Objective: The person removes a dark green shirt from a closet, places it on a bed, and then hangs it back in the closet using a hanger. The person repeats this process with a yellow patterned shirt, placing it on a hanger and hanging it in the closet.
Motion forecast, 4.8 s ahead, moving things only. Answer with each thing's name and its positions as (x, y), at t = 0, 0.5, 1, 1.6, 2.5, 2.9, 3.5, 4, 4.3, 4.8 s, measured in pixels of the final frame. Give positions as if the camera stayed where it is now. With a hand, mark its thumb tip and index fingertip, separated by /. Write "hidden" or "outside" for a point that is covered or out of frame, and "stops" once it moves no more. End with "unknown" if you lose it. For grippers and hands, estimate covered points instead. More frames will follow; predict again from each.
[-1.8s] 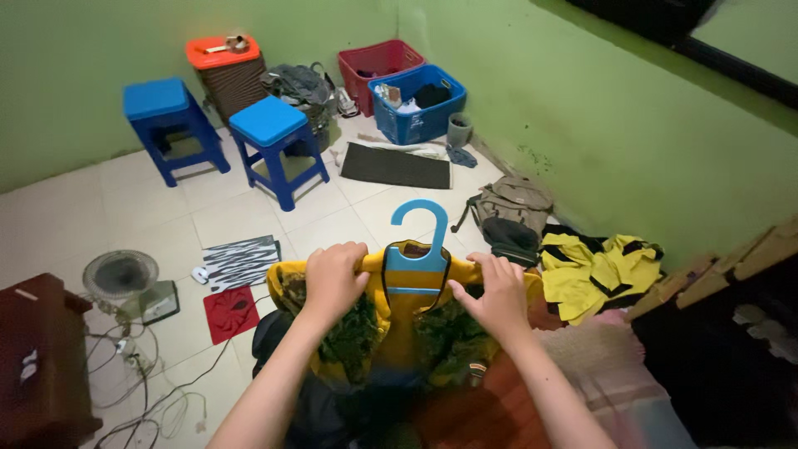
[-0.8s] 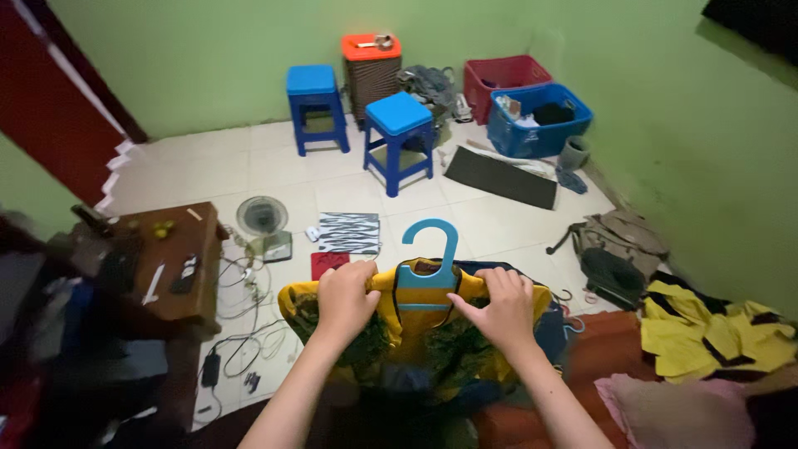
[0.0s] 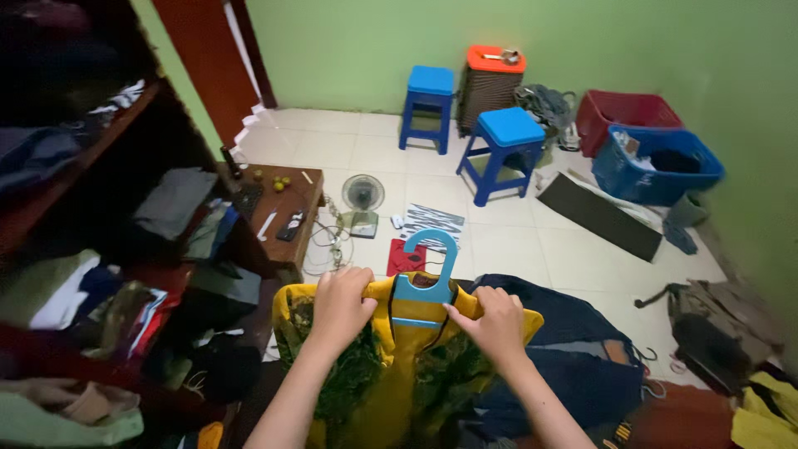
light blue plastic hanger: (421, 294) (370, 298) (311, 303) (259, 326) (215, 336) (179, 346) (122, 389) (129, 404) (124, 424) (131, 438)
yellow shirt with green pattern: (405, 368) (364, 379) (318, 384) (276, 403) (245, 402) (217, 423) (182, 444) outside outside outside
left hand: (370, 300)/(368, 285) (319, 308)/(315, 293) (296, 321)/(267, 299) (242, 345)/(211, 321) (204, 359)/(159, 334) (165, 375)/(118, 348) (109, 422)/(67, 390) (102, 442)/(69, 400) outside/(65, 410) outside/(70, 417)
right hand: (448, 308)/(477, 310) (400, 309)/(429, 305) (347, 307)/(376, 297) (298, 321)/(324, 302) (252, 327)/(257, 273) (250, 330)/(241, 272) (270, 321)/(254, 276) (271, 311)/(266, 297) (265, 309)/(257, 293) (257, 306)/(252, 292)

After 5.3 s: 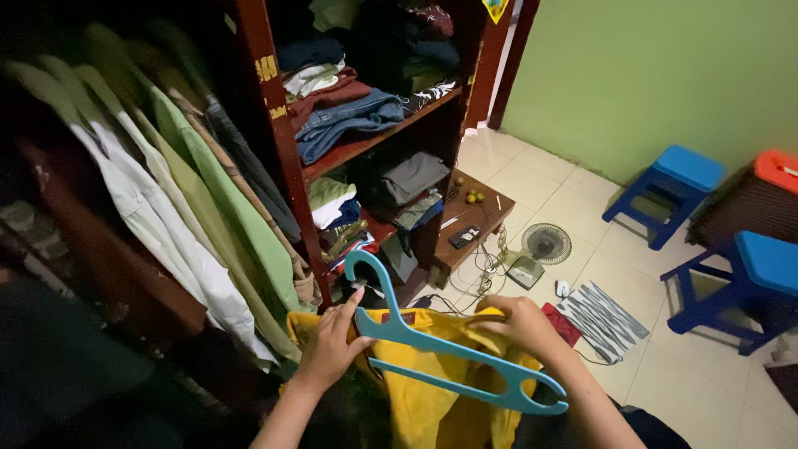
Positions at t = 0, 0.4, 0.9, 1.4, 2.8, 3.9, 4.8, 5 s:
light blue plastic hanger: (394, 333) (389, 302) (351, 282) (358, 284) (345, 303) (374, 305) (391, 330) (388, 332)
yellow shirt with green pattern: (421, 397) (426, 386) (420, 378) (423, 384) (440, 383) (433, 398) (463, 415) (466, 416)
left hand: (375, 337)/(360, 287) (381, 317)/(368, 299) (377, 312)/(374, 294) (375, 315)/(398, 324) (378, 325)/(375, 306) (399, 343)/(397, 322) (394, 331)/(363, 288) (398, 334)/(375, 306)
right hand: (476, 328)/(482, 312) (476, 336)/(470, 333) (440, 342)/(442, 341) (441, 340)/(431, 318) (451, 331)/(453, 346) (454, 368)/(455, 364) (463, 374)/(472, 373) (460, 373)/(472, 371)

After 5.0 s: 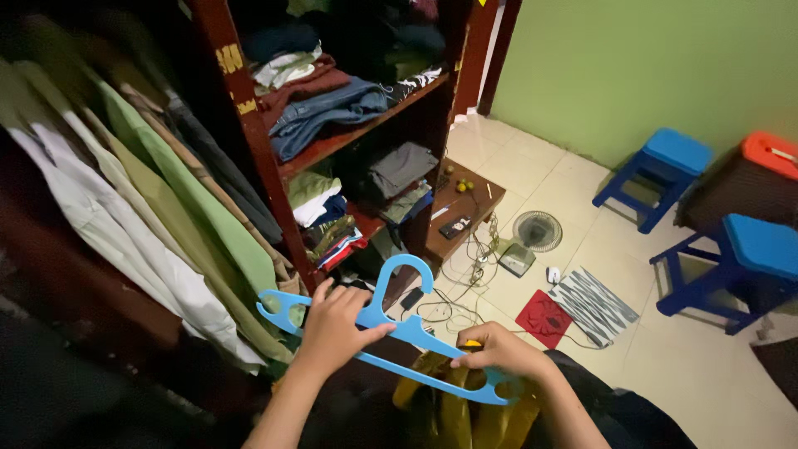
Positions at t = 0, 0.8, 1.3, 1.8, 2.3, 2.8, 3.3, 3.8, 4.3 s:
light blue plastic hanger: (380, 326) (369, 363) (349, 332) (399, 323) (417, 330) (397, 318) (388, 323) (381, 327) (373, 350)
yellow shirt with green pattern: (461, 409) (446, 407) (451, 390) (440, 400) (429, 405) (427, 399) (423, 386) (438, 402) (450, 401)
left hand: (391, 328)/(367, 299) (370, 367)/(369, 344) (349, 345)/(349, 349) (401, 348)/(397, 329) (403, 369)/(400, 340) (377, 353)/(380, 336) (377, 348)/(378, 336) (363, 359)/(361, 350) (373, 353)/(372, 346)
right hand: (455, 366)/(468, 363) (453, 338)/(460, 339) (455, 318)/(454, 325) (427, 337)/(430, 343) (426, 347)/(423, 346) (451, 353)/(446, 330) (472, 348)/(461, 332) (461, 342)/(481, 361) (460, 333)/(478, 354)

